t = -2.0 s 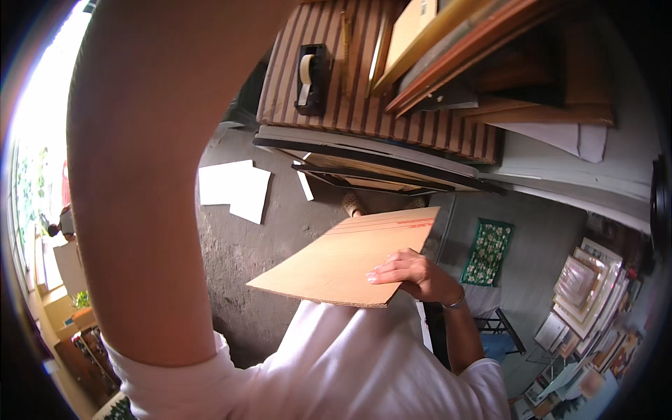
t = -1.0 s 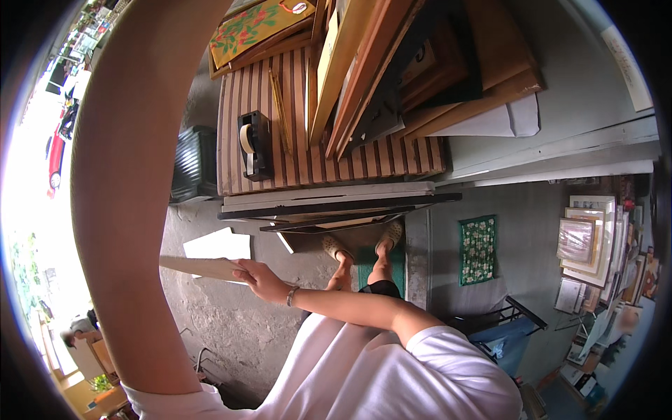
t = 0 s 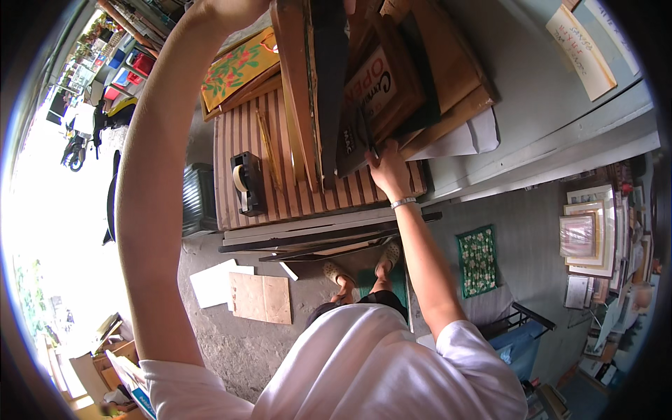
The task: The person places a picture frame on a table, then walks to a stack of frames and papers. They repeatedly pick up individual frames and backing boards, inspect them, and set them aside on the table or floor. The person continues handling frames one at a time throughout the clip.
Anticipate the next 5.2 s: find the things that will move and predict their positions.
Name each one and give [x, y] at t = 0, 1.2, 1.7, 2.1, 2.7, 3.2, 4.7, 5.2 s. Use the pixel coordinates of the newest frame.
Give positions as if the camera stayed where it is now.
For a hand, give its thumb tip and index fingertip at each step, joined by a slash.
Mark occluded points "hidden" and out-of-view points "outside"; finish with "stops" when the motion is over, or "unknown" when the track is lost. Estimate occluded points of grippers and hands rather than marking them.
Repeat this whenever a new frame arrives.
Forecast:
Power Mac Center paper bag: [355, 142] [359, 271] [337, 276] [331, 273] [276, 177] [276, 155] stops
bunch of large wooden picture frames: [313, 94] [313, 111] [315, 112] [320, 112] [309, 110] [320, 99] [310, 84] [311, 82]
small wooden picture frame: [386, 89] [386, 89] [386, 89] [386, 89] [386, 89] [386, 89] [375, 91] [356, 88]
left hand: outside outside/[357, 3] outside outside outside outside outside outside/[330, 2]
right hand: [367, 152]/[389, 143] [402, 289]/[401, 294] [380, 294]/[381, 300] [376, 291]/[374, 294] [294, 207]/[297, 186] [368, 170]/[376, 157] [394, 98]/[414, 86] [385, 102]/[411, 96]

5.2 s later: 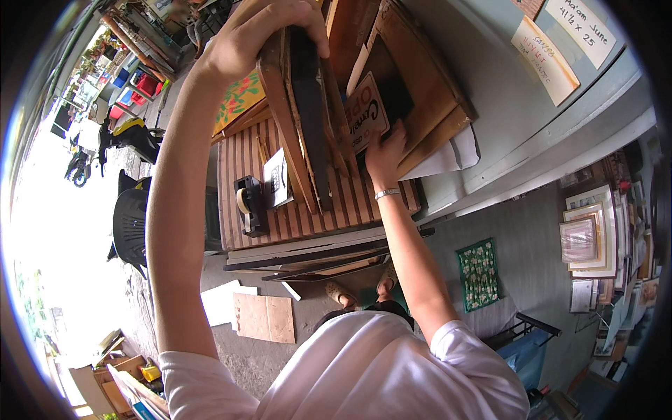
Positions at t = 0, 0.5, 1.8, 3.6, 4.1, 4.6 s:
plain brown backing board: [420, 89] [420, 89] [401, 93] [485, 242] [279, 337] [309, 309]
bunch of large wooden picture frames: [300, 118] [301, 118] [308, 118] [311, 127] [317, 131] [323, 135]
small wooden picture frame: [338, 121] [333, 123] [348, 111] hidden hidden hidden
small black board: [392, 89] [389, 89] [358, 104] hidden hidden hidden
left hand: [294, 10]/[314, 44] [296, 7]/[313, 45] [303, 6]/[319, 43] outside/[355, 4] unknown
right hand: [375, 127]/[400, 119] [369, 127]/[395, 126] [362, 139]/[386, 128] [585, 304]/[584, 298] [379, 341]/[370, 340] [323, 307]/[311, 301]

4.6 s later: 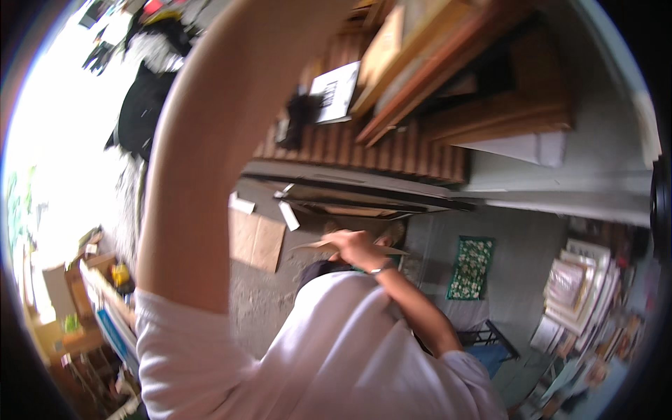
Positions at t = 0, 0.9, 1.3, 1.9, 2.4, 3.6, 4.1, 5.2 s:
plain brown backing board: [341, 248] [232, 211] stops
bunch of large wooden picture frames: [441, 63] [466, 46] [473, 43] [483, 47] [475, 43] stops
small wooden picture frame: hidden [484, 80] [498, 75] hidden hidden hidden hidden hidden
brown-backed picture frame: [520, 94] [513, 82] [501, 61] [502, 46] [497, 46] [497, 46] [494, 44] [492, 53]
brown-backed picture frame: [514, 128] [514, 128] [514, 128] [514, 128] [499, 65] [474, 63] [462, 38] [519, 59]
white paper sheets: [525, 147] [525, 147] [525, 147] [525, 147] [525, 147] [531, 105] [522, 93] [491, 133]
right hand: [335, 247]/[325, 237] [514, 104]/[541, 106] [497, 91]/[522, 93] [500, 103]/[524, 94] [506, 95]/[525, 95] [501, 70]/[524, 77] [471, 60]/[475, 55] [480, 198]/[489, 188]

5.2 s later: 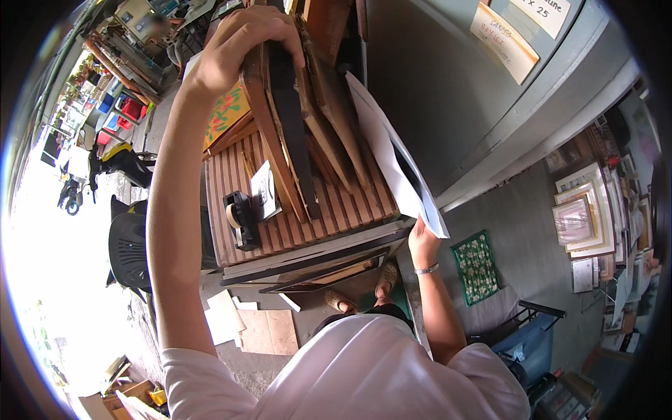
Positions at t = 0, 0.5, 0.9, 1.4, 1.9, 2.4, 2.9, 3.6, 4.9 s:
bunch of large wooden picture frames: [282, 131] [284, 134] [283, 134] [283, 127] [283, 125] [285, 128] [277, 123] [277, 118] [284, 125]
brown-backed picture frame: [320, 115] [326, 118] [323, 119] [331, 104] [330, 105] [324, 102] [302, 120] [300, 116] [352, 81]
brown-backed picture frame: [339, 105] [346, 108] [343, 108] [350, 101] [343, 92] [385, 87] [386, 90] [392, 95] [429, 121]
white paper sheets: [397, 157] [408, 171] [422, 119] [363, 82] [351, 98] hidden hidden hidden hidden
left hand: [274, 25]/[292, 59] [270, 22]/[290, 56] [267, 26]/[290, 54] [277, 33]/[290, 41] [272, 24]/[290, 54] stops
right hand: [420, 216]/[422, 204] [427, 228]/[432, 217] [432, 173]/[430, 174] [368, 121]/[374, 119] [355, 159]/[370, 133] [385, 146]/[388, 144] [395, 153]/[397, 151] [396, 162]/[402, 160] [347, 158]/[358, 154]

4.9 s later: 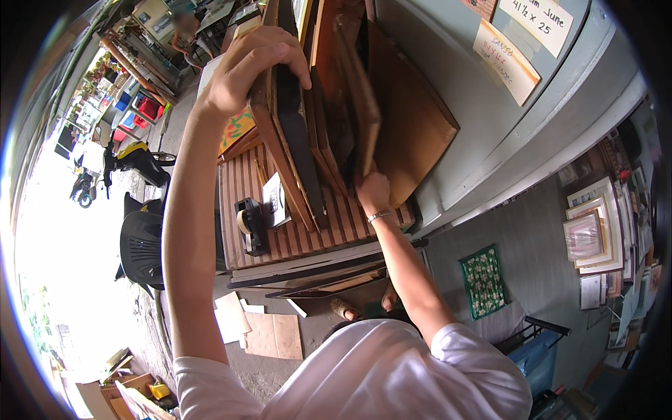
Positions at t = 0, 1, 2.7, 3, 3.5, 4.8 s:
small wooden picture frame: [326, 136] [335, 131] [324, 141] [345, 139] [342, 129] [346, 130]
Come in We're Open sign: hidden [327, 132] [348, 130] [343, 137] [336, 136] hidden
brown-backed picture frame: [357, 100] [401, 113] stops
right hand: [357, 170]/[368, 167] [396, 173]/[402, 170] [361, 160]/[373, 156] [360, 154]/[374, 157] [364, 152]/[372, 155] [378, 158]/[384, 161]

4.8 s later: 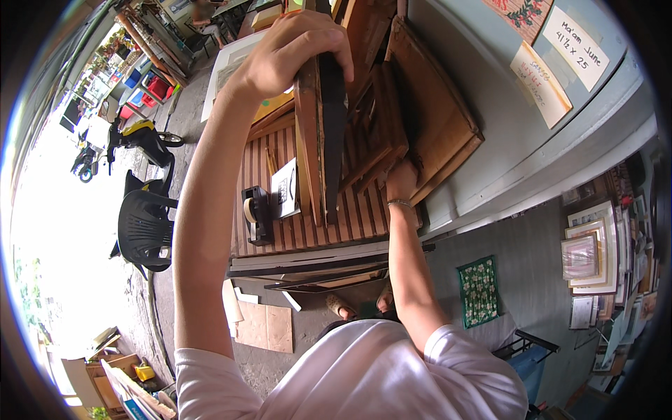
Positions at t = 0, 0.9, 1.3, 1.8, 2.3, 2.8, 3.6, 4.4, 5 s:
bunch of large wooden picture frames: [319, 136] [320, 138] [318, 138] [319, 135] [318, 135] [319, 133] [286, 89] [285, 90] [322, 108]
small wooden picture frame: [376, 128] [372, 131] [371, 131] [361, 130] [361, 130] hidden hidden hidden hidden
left hand: [333, 36]/[340, 66] [335, 37]/[342, 67] [337, 35]/[342, 67] [348, 34]/[348, 68] [359, 35]/[358, 68] [375, 43]/[368, 57] [385, 38]/[373, 55] [374, 32]/[370, 49] [235, 138]/[240, 142]
right hand: [392, 159]/[398, 162] [374, 146]/[397, 139] [393, 156]/[417, 153] [364, 207]/[360, 196] [372, 193]/[371, 184] [368, 211]/[371, 213] [341, 145]/[400, 107] [336, 101]/[391, 79] [369, 111]/[427, 94]

